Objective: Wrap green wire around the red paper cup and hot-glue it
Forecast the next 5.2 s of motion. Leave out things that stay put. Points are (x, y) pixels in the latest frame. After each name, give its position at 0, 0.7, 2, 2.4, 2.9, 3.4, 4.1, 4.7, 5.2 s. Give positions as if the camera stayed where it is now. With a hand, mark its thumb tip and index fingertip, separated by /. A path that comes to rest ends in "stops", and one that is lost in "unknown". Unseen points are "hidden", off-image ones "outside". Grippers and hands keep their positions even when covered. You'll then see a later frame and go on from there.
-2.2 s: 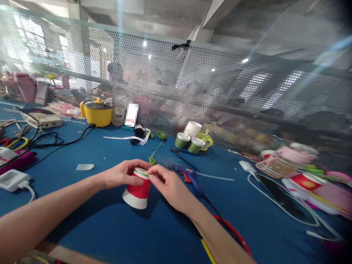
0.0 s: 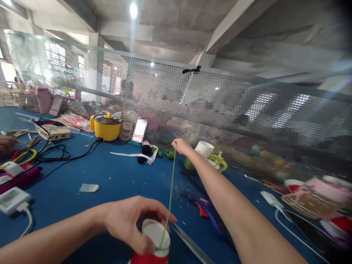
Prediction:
red and white paper cup: (152, 251) (154, 247) (157, 221) (157, 222) (157, 221) (157, 222) (156, 224) (157, 222) (154, 218)
green wire strand: (171, 194) (160, 196) (156, 182) (155, 181) (155, 183) (154, 185) (154, 186) (154, 185) (152, 181)
blue hot glue gun: (203, 205) (203, 205) (204, 222) (197, 229) (196, 231) (200, 229) (198, 224) (205, 210) (195, 197)
left hand: (150, 258)/(175, 226) (158, 234)/(163, 182) (154, 207)/(154, 172) (155, 206)/(155, 173) (154, 206)/(155, 171) (152, 207)/(156, 172) (151, 208)/(156, 175) (151, 208)/(156, 175) (152, 206)/(155, 171)
right hand: (169, 145)/(170, 143) (186, 166)/(185, 170) (193, 233)/(192, 238) (186, 237)/(186, 247) (187, 240)/(185, 244) (189, 233)/(185, 238) (189, 232)/(197, 250) (195, 218)/(198, 230) (194, 197)/(203, 215)

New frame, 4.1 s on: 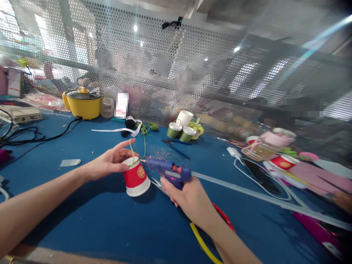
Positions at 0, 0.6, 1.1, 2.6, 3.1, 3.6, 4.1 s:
red and white paper cup: (135, 177) (136, 176) (133, 173) (136, 179) (135, 182) (127, 181) (131, 174)
green wire strand: (133, 149) (133, 148) (131, 145) (142, 145) stops
blue hot glue gun: (171, 172) (176, 160) (174, 156) (176, 163) stops
left hand: (129, 166)/(135, 140) (129, 166)/(135, 140) (129, 164)/(134, 137) (127, 166)/(137, 139) (125, 166)/(137, 141) (123, 167)/(137, 145) (133, 169)/(138, 151)
right hand: (162, 177)/(167, 189) (167, 167)/(170, 176) (173, 156)/(179, 168) (140, 151)/(145, 157) (138, 153)/(146, 158) (135, 157)/(142, 161) (140, 155)/(144, 161)

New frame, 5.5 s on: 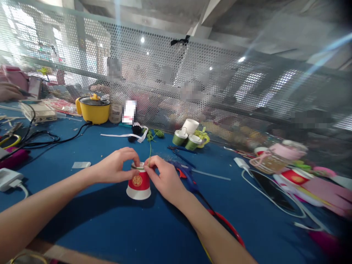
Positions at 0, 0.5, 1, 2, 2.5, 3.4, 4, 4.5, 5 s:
red and white paper cup: (139, 182) (138, 183) (139, 185) (146, 208) (149, 192) (148, 182) (147, 177) (145, 174) (145, 173)
green wire strand: (150, 152) (150, 152) (151, 151) (144, 165) (141, 162) (138, 154) (137, 152) stops
blue hot glue gun: (185, 172) (185, 172) (185, 172) (185, 172) (180, 168) (186, 163) (180, 171) (175, 177) (176, 175)
left hand: (137, 169)/(137, 169) (139, 172)/(137, 168) (137, 172)/(137, 170) (142, 195)/(157, 166) (142, 180)/(149, 151) (140, 170)/(144, 143) (140, 166)/(141, 139) stops
right hand: (146, 166)/(151, 172) (145, 167)/(148, 173) (145, 167)/(147, 175) (149, 141)/(152, 150) (186, 174)/(185, 176) (178, 169)/(181, 177) (169, 176)/(168, 183) stops

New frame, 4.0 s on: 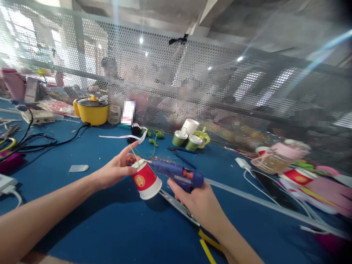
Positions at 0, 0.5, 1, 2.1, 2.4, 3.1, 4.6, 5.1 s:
blue hot glue gun: (180, 175) (174, 180) (175, 178) (174, 181) (178, 178) (174, 183) (180, 176) (178, 182)

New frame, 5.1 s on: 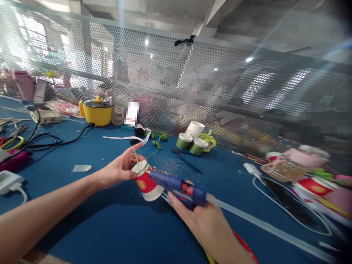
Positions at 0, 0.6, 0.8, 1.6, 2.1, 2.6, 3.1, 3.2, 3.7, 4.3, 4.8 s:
red and white paper cup: (147, 182) (148, 182) (148, 181) (145, 183) (145, 187) (148, 194) (149, 200) (149, 201) (146, 193) stops
green wire strand: (136, 156) (137, 156) (137, 156) (138, 156) (150, 152) (154, 155) (156, 156) (156, 156) (155, 155) (151, 160) (150, 161)
blue hot glue gun: (182, 188) (184, 182) (188, 172) (181, 169) stops
left hand: (140, 176)/(144, 144) (140, 175)/(145, 145) (141, 175)/(145, 143) (140, 178)/(145, 145) (137, 178)/(145, 147) (138, 183)/(149, 151) (135, 184)/(150, 153) (135, 185)/(151, 155) (141, 186)/(152, 161) (141, 178)/(143, 176) (139, 176)/(143, 172)
right hand: (173, 190)/(170, 190) (177, 188)/(169, 189) (177, 177)/(178, 189) (151, 154)/(149, 160) (152, 161)/(156, 169) (152, 164)/(157, 171) (149, 167)/(154, 174) (149, 168)/(155, 175) (153, 168)/(159, 174) (152, 171)/(156, 179) (152, 172)/(157, 179)

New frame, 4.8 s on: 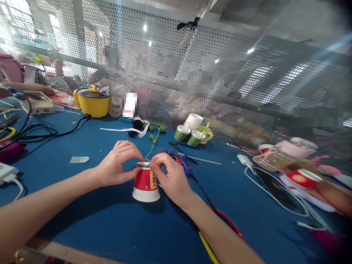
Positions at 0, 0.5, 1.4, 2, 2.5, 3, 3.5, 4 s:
red and white paper cup: (146, 183) (146, 184) (146, 184) (146, 184) (144, 185) (144, 184) (144, 187) (146, 190)
green wire strand: (150, 152) (150, 153) (151, 154) (151, 153) (152, 153) (151, 152) (151, 153) (149, 159)
left hand: (138, 166)/(142, 163) (140, 166)/(144, 163) (140, 167)/(143, 158) (142, 168)/(147, 158) (145, 169)/(148, 160) (139, 149)/(129, 162) (144, 171)/(141, 169) (146, 175)/(145, 170)
right hand: (151, 163)/(156, 170) (150, 163)/(154, 171) (150, 163)/(155, 169) (149, 163)/(154, 170) (147, 164)/(152, 170) (148, 163)/(151, 169) (146, 163)/(149, 171) (145, 143)/(149, 148)

